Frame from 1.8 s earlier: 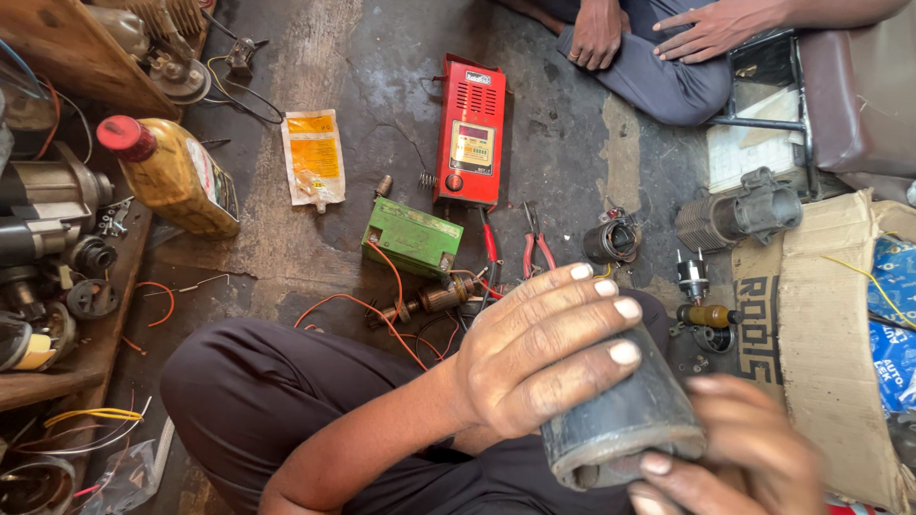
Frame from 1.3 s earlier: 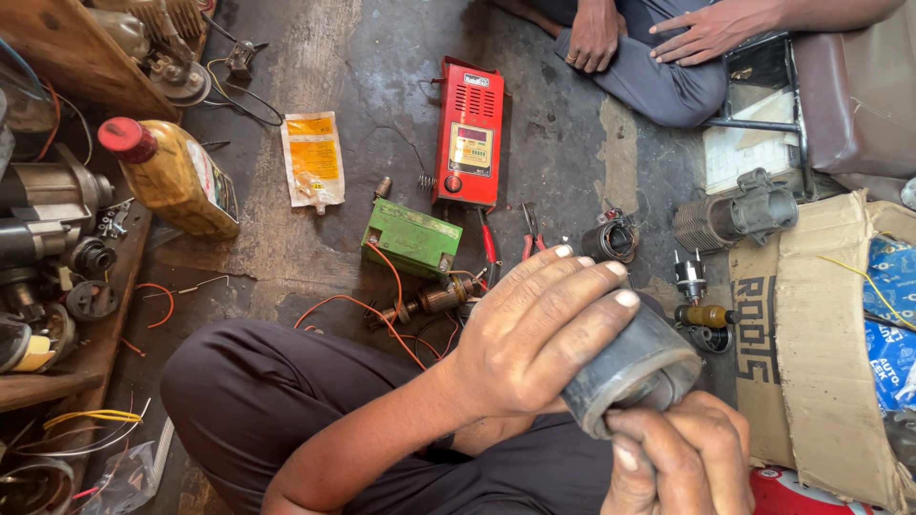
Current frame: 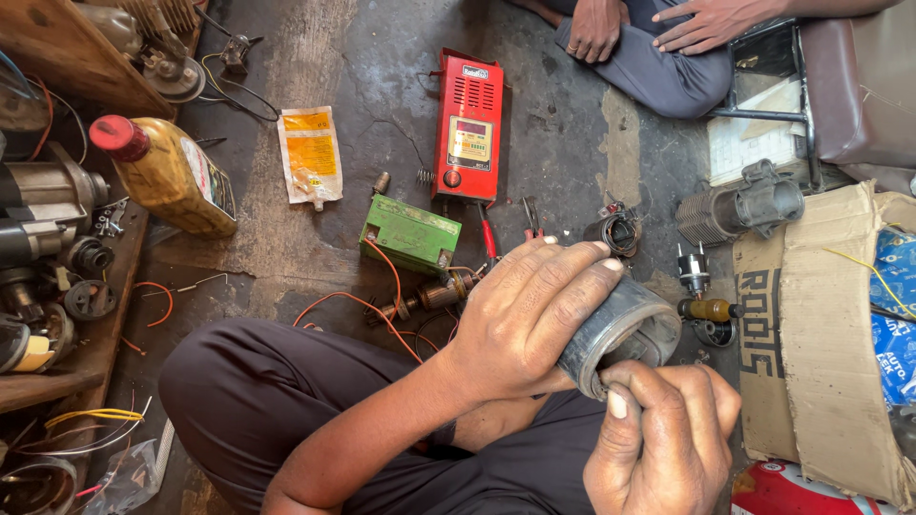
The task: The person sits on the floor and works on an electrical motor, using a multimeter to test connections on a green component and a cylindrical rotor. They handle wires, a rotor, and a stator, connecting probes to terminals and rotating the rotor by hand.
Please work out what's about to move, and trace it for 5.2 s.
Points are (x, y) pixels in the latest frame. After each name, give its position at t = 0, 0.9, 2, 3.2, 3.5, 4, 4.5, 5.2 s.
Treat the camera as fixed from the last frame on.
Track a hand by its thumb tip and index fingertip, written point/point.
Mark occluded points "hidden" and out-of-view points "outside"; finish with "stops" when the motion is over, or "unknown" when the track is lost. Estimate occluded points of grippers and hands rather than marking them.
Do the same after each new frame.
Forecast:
large grey cylindrical motor housing with brush plate: (618, 336) (579, 387) (590, 278) (604, 300) (601, 300) (606, 306) (591, 321) (575, 355)
left hand: (630, 359)/(609, 262) (584, 380)/(564, 349) (597, 322)/(583, 226) (617, 346)/(606, 255) (615, 343)/(604, 253) (618, 346)/(610, 255) (615, 355)/(592, 272) (584, 355)/(550, 311)
right hand: (614, 380)/(618, 366) (534, 460)/(554, 462) (600, 371)/(617, 352) (608, 329)/(600, 322) (602, 327)/(599, 317) (610, 327)/(596, 323) (603, 368)/(596, 360) (611, 445)/(642, 434)

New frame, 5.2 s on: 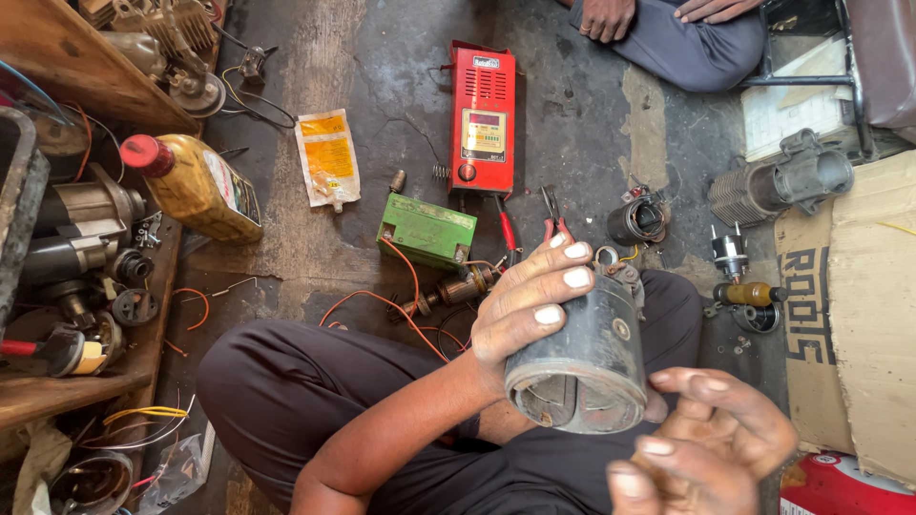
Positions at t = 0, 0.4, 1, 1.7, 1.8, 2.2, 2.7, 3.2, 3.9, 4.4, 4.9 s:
large grey cylindrical motor housing with brush plate: (580, 358) (589, 357) (598, 363) (569, 358) (571, 359) (580, 367) (585, 363) (588, 359) (592, 352) (531, 271) (491, 283)
left hand: (591, 357)/(551, 313) (593, 354)/(558, 328) (610, 345)/(574, 344) (583, 352)/(539, 315) (585, 355)/(541, 315) (597, 359)/(563, 319) (590, 346)/(564, 328) (594, 342)/(573, 329) (598, 340)/(575, 324) (563, 311)/(539, 217) (449, 255)/(534, 265)
right hand: (619, 449)/(652, 438) (547, 431)/(573, 421) (582, 435)/(580, 404) (667, 496)/(640, 449) (660, 490)/(630, 448) (632, 453)/(666, 421) (546, 424)/(570, 420) (536, 429)/(582, 443) (542, 422)/(576, 418) (577, 432)/(636, 389) (554, 388)/(591, 334)

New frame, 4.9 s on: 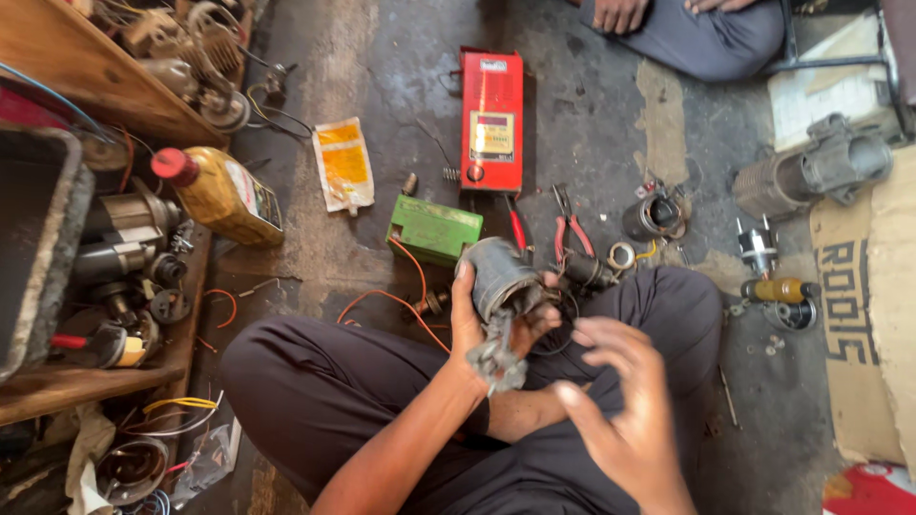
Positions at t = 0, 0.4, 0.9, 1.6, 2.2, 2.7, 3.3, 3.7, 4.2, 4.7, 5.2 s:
large grey cylindrical motor housing with brush plate: (499, 286) (507, 301) (511, 316) (526, 337) (594, 197) (577, 166) stops
small black stator with coils: (654, 215) (654, 215) (654, 215) (654, 215) (654, 215) (623, 209) (583, 201) (425, 213) (431, 219) stops
orange test wire: (415, 312) (415, 312) (415, 312) (415, 312) (415, 312) (433, 314) (402, 316) (405, 310) (423, 302) (381, 321) (391, 283)
pale tan test wire: (468, 270) (468, 270) (468, 270) (468, 270) (468, 270) (468, 270) (468, 270) (494, 278) (512, 284) (522, 266) (442, 289)
left hand: (459, 259)/(543, 268) (490, 284)/(532, 290) (485, 283)/(525, 299) (510, 301)/(541, 323) (425, 325)/(442, 315) (384, 312)/(399, 308) (331, 295)/(317, 282) (352, 320)/(353, 310) (363, 291)/(360, 285) (275, 313)/(275, 284) (438, 330)/(428, 321)
right hand: (560, 389)/(596, 336) (531, 335)/(540, 310) (567, 323)/(556, 309) (528, 361)/(538, 293) (571, 208)/(614, 186) (610, 203)/(642, 178) (557, 221)/(596, 176) (415, 249)/(424, 182) (554, 267)/(565, 259) (590, 241)/(595, 231) (471, 317)/(473, 301)

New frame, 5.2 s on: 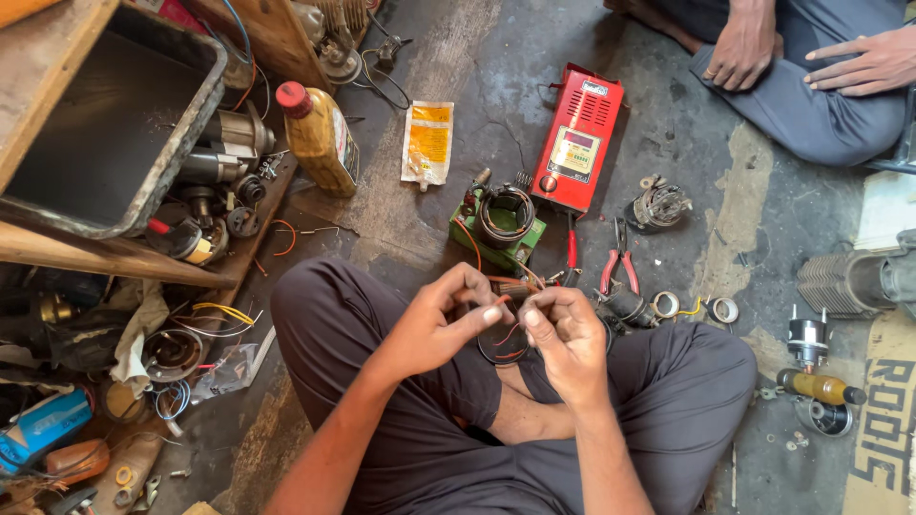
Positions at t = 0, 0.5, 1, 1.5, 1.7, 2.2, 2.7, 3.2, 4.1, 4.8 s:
orange test wire: (477, 257) (505, 266) (504, 251) (501, 249) (501, 249) (464, 267) (462, 266) (463, 268) stops
pale tan test wire: (530, 275) (534, 274) (538, 266) (533, 259) (533, 249) (527, 201) (527, 204) (526, 201) (527, 201) (526, 209)
left hand: (498, 313)/(491, 303) (487, 266)/(487, 270) (461, 213)/(453, 214) stops
right hand: (528, 312)/(534, 299) (556, 295)/(563, 285) (565, 297)/(573, 288) (564, 263)/(570, 251) (549, 213)/(552, 205) (512, 187)/(517, 188) (513, 193)/(517, 197) stops

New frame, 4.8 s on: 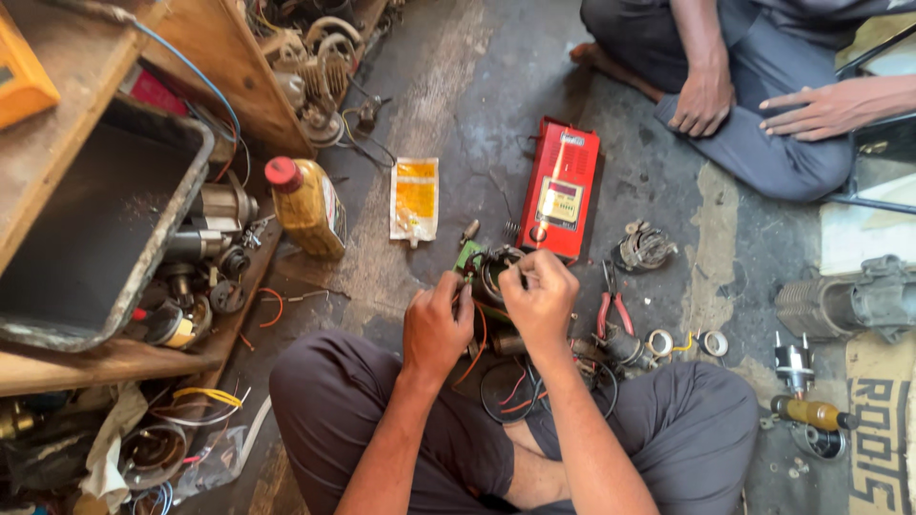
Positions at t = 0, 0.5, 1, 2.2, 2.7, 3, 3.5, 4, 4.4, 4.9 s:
pale tan test wire: (530, 276) (536, 275) (534, 276) (549, 302) (554, 303) (551, 303) (560, 308) stops
right hand: (515, 259)/(524, 266) (518, 257)/(526, 268) (516, 259)/(523, 265) (536, 298)/(541, 288) (539, 301)/(545, 294) stops

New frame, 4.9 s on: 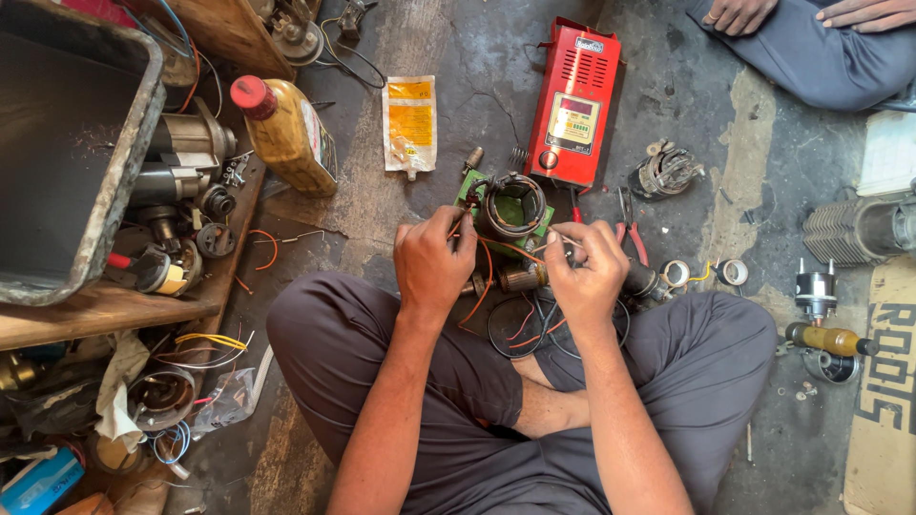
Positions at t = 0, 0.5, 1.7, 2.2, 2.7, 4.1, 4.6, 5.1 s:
small black stator with coils: (514, 205) (514, 205) (514, 205) (514, 205) (514, 205) (547, 248) (662, 416) (627, 375)
orange test wire: (490, 280) (489, 280) (491, 256) (489, 253) (482, 254) (492, 271) stops
pale tan test wire: (570, 242) (571, 240) (607, 267) (598, 283) (589, 278) hidden (583, 284) (583, 284)
left hand: (469, 217)/(462, 218) (468, 216)/(462, 220) (363, 108)/(387, 138) (421, 121)/(424, 125) (411, 111)/(416, 126) (518, 220)/(512, 230) (606, 330)/(588, 324) (616, 348)/(616, 325)
right hand: (553, 235)/(558, 230) (555, 234)/(559, 227) (690, 278)/(679, 280) (668, 273)/(667, 275) (663, 265)/(651, 260) (519, 277)/(562, 223) (648, 424)/(680, 379) (598, 384)/(647, 352)

